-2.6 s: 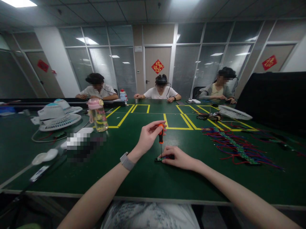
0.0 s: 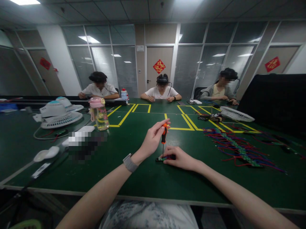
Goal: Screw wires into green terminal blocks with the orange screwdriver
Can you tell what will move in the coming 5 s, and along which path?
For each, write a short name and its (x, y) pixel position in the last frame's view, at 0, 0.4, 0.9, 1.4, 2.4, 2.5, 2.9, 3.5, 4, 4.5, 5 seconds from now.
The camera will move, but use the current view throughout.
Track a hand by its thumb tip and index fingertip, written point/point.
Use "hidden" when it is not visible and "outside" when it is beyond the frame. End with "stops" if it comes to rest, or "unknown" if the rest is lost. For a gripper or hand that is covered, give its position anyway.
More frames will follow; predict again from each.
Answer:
left hand: (165, 127)/(170, 120) (165, 126)/(167, 125) (168, 128)/(169, 124) (166, 127)/(170, 121) (165, 128)/(168, 125) (163, 126)/(168, 123) (166, 129)/(167, 127) (166, 129)/(167, 126) (165, 127)/(168, 121) (164, 127)/(168, 126) (162, 125)/(167, 119)

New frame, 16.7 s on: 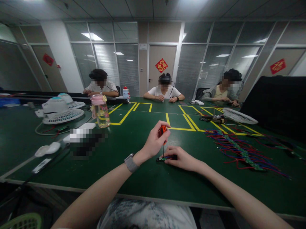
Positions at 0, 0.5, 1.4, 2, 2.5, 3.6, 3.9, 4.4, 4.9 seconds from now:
left hand: (170, 131)/(170, 129) (170, 139)/(172, 128) (170, 138)/(173, 128) (172, 140)/(175, 130) (172, 133)/(175, 127) (172, 138)/(176, 128) (172, 139)/(176, 128) (173, 137)/(176, 127) (168, 130)/(174, 124)

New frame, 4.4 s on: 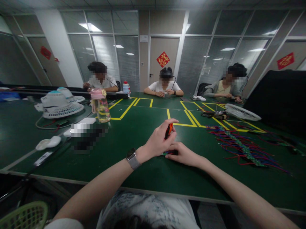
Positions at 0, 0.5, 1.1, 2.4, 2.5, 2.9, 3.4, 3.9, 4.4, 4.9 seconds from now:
left hand: (174, 133)/(178, 123) (170, 125)/(176, 119) (168, 124)/(175, 120) (171, 126)/(175, 120) (171, 126)/(175, 120) (171, 127)/(176, 121) (173, 129)/(179, 121) (169, 124)/(176, 119) stops

